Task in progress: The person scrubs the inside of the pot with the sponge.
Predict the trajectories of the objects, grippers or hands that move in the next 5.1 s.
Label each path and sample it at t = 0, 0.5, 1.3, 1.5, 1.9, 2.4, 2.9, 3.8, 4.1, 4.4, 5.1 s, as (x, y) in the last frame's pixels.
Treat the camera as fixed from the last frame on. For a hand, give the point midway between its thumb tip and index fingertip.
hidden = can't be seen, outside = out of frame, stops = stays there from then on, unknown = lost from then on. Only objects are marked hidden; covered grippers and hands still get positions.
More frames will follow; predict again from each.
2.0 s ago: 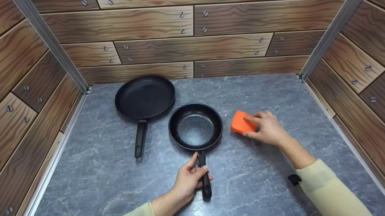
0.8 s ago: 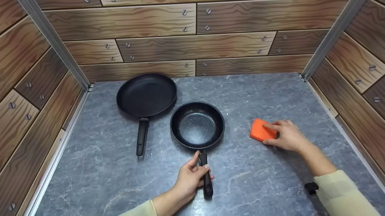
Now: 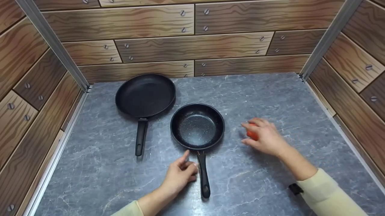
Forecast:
small speckled black frying pan: (197, 127) (197, 127) (197, 127) (198, 127) (204, 121) (214, 112) (224, 103) (230, 92) stops
left hand: (198, 158) (187, 144) (187, 143) (188, 142) (194, 136) (205, 125) unknown
right hand: (246, 134) (231, 138) (224, 141) (224, 140) (228, 132) (237, 123) (246, 113) (251, 101) (252, 100) (252, 99) (239, 92)

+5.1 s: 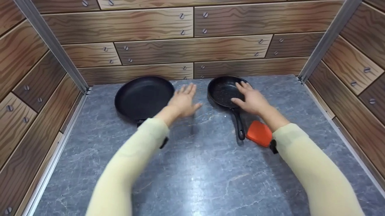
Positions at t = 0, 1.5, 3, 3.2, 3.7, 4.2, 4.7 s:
large black frying pan: (145, 98) (145, 98) (153, 102) (156, 104) (163, 108) (173, 114) (177, 119)
left hand: (204, 98) (133, 115) (141, 121) (144, 123) (151, 128) unknown
right hand: (238, 95) (174, 116) (183, 121) (187, 123) (196, 128) (206, 135) (212, 141)

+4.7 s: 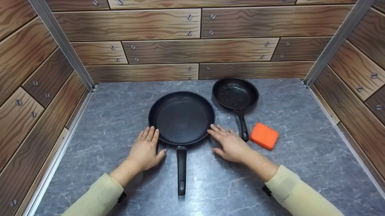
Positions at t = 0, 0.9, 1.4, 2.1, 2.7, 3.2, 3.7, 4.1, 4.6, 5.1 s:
orange sponge: (264, 136) (264, 136) (264, 136) (264, 136) (264, 136) (264, 135) (266, 129) (258, 110) (218, 116) (208, 128)
left hand: (169, 142) (173, 140) (180, 147) (186, 154) (189, 156) stops
right hand: (215, 142) (217, 144) (221, 136) (259, 121) (267, 135) (266, 139) (269, 132) (261, 116) (224, 122) (213, 133)

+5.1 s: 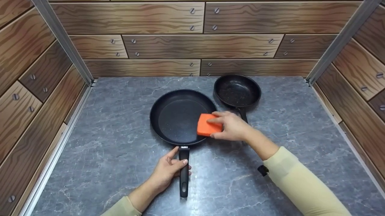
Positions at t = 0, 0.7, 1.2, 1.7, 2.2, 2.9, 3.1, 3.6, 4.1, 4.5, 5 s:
orange sponge: (210, 125) (205, 130) (201, 133) (196, 135) (190, 137) (182, 137) (177, 137) (175, 137) (170, 134) (169, 132) (164, 126)
right hand: (215, 130) (209, 134) (205, 137) (201, 139) (194, 141) (187, 141) (182, 140) (181, 140) (175, 138) (173, 136) (169, 131)

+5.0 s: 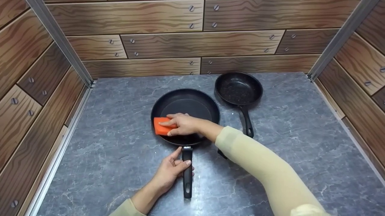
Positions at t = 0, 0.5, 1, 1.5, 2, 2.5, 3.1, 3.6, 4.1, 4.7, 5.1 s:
orange sponge: (166, 126) (165, 125) (163, 119) (164, 113) (167, 108) (170, 105) (177, 101) (184, 98) (194, 96) (201, 96) (204, 97)
right hand: (171, 132) (170, 131) (167, 126) (167, 120) (170, 115) (173, 111) (180, 107) (187, 105) (197, 103) (206, 100) (211, 102)

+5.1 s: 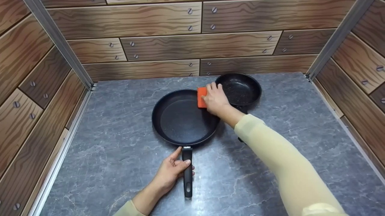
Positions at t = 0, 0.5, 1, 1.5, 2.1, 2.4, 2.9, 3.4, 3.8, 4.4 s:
orange sponge: (204, 98) (206, 99) (207, 99) (208, 102) (211, 109) (211, 113) (212, 118) (212, 121) (212, 124) (210, 128)
right hand: (211, 103) (214, 107) (213, 108) (216, 111) (217, 117) (218, 120) (218, 124) (219, 127) (218, 129) (216, 132)

